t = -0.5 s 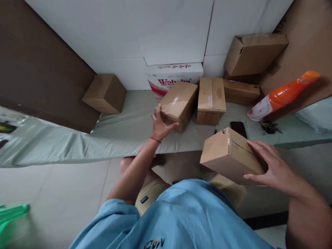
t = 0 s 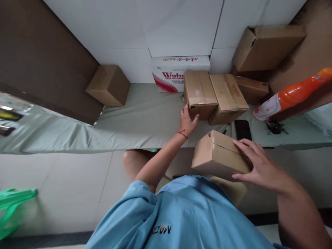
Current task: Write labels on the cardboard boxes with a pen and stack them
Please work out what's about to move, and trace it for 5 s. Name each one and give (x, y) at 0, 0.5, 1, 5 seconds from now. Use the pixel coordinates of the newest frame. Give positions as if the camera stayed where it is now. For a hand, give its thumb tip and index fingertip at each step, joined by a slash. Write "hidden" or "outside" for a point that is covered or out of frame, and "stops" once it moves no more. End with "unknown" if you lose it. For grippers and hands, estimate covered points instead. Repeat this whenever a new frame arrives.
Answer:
cardboard box with torn corner: (220, 156) (175, 129) (184, 129) (178, 127)
left hand: (197, 114)/(187, 104) (162, 143)/(157, 123) (170, 137)/(165, 117) (161, 129)/(159, 128)
right hand: (233, 172)/(233, 141) (184, 140)/(178, 124) (263, 154)/(262, 153) (265, 100)/(257, 99)

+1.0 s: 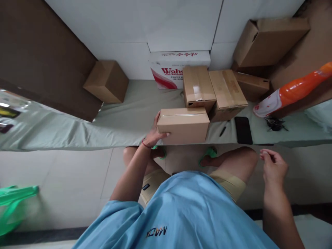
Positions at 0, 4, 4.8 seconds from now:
left hand: (170, 133)/(164, 113) (160, 126)/(159, 124) (165, 140)/(159, 130)
right hand: (263, 150)/(262, 149) (266, 95)/(258, 94) (207, 130)/(206, 124)

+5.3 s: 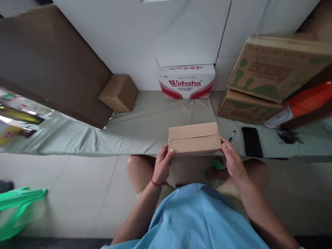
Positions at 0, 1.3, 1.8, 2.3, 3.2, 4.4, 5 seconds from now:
cardboard box with torn corner: (195, 139) (198, 145) (195, 143) (202, 146) (191, 142) (196, 134) (200, 139)
marker pen: (232, 136) (232, 136) (232, 136) (232, 136) (232, 136) (231, 137) (266, 113)
left hand: (169, 149)/(170, 144) (189, 171)/(192, 159) (174, 157)/(172, 147) (168, 162)/(170, 155) (171, 161)/(165, 146) (189, 163)/(197, 154) (193, 147)/(191, 152)
right hand: (223, 145)/(216, 137) (229, 150)/(221, 149) (221, 156)/(222, 143) unknown

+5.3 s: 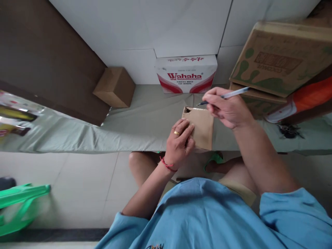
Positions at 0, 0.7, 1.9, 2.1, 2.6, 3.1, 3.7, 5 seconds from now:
marker pen: (224, 96) (194, 99) (192, 100) (191, 100) (194, 98) (193, 99) (194, 99) (198, 97)
left hand: (189, 136)/(196, 126) (192, 133)/(194, 121) (190, 134)/(188, 119) stops
right hand: (203, 94)/(205, 100) (186, 106)/(188, 111) (186, 107)/(187, 112) (187, 107)/(188, 113) (187, 106)/(189, 112) (188, 106)/(190, 112) (188, 106)/(189, 112) (190, 101)/(191, 108)

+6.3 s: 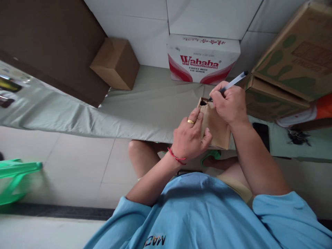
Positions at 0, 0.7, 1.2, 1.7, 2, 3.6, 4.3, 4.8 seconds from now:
cardboard box with torn corner: (215, 126) (215, 126) (215, 127) (215, 127) (214, 126) (241, 135) (227, 125) (243, 102)
marker pen: (228, 86) (230, 87) (224, 91) (225, 91) (225, 90) (245, 127) (245, 127) hidden
black smartphone: (262, 135) (262, 135) (262, 135) (262, 135) (262, 135) (263, 136) (278, 133) (273, 136)
left hand: (207, 129)/(205, 113) (206, 130)/(206, 114) (206, 130)/(206, 115) (206, 130)/(206, 116) (206, 130)/(206, 116) (227, 187)/(259, 183) (211, 145)/(217, 138) (209, 146)/(216, 135)
right hand: (213, 90)/(213, 99) (212, 93)/(210, 101) (207, 98)/(206, 104) (208, 96)/(206, 103) (206, 91)/(205, 97) (248, 141)/(265, 143) (259, 144)/(271, 129) (224, 145)/(252, 120)

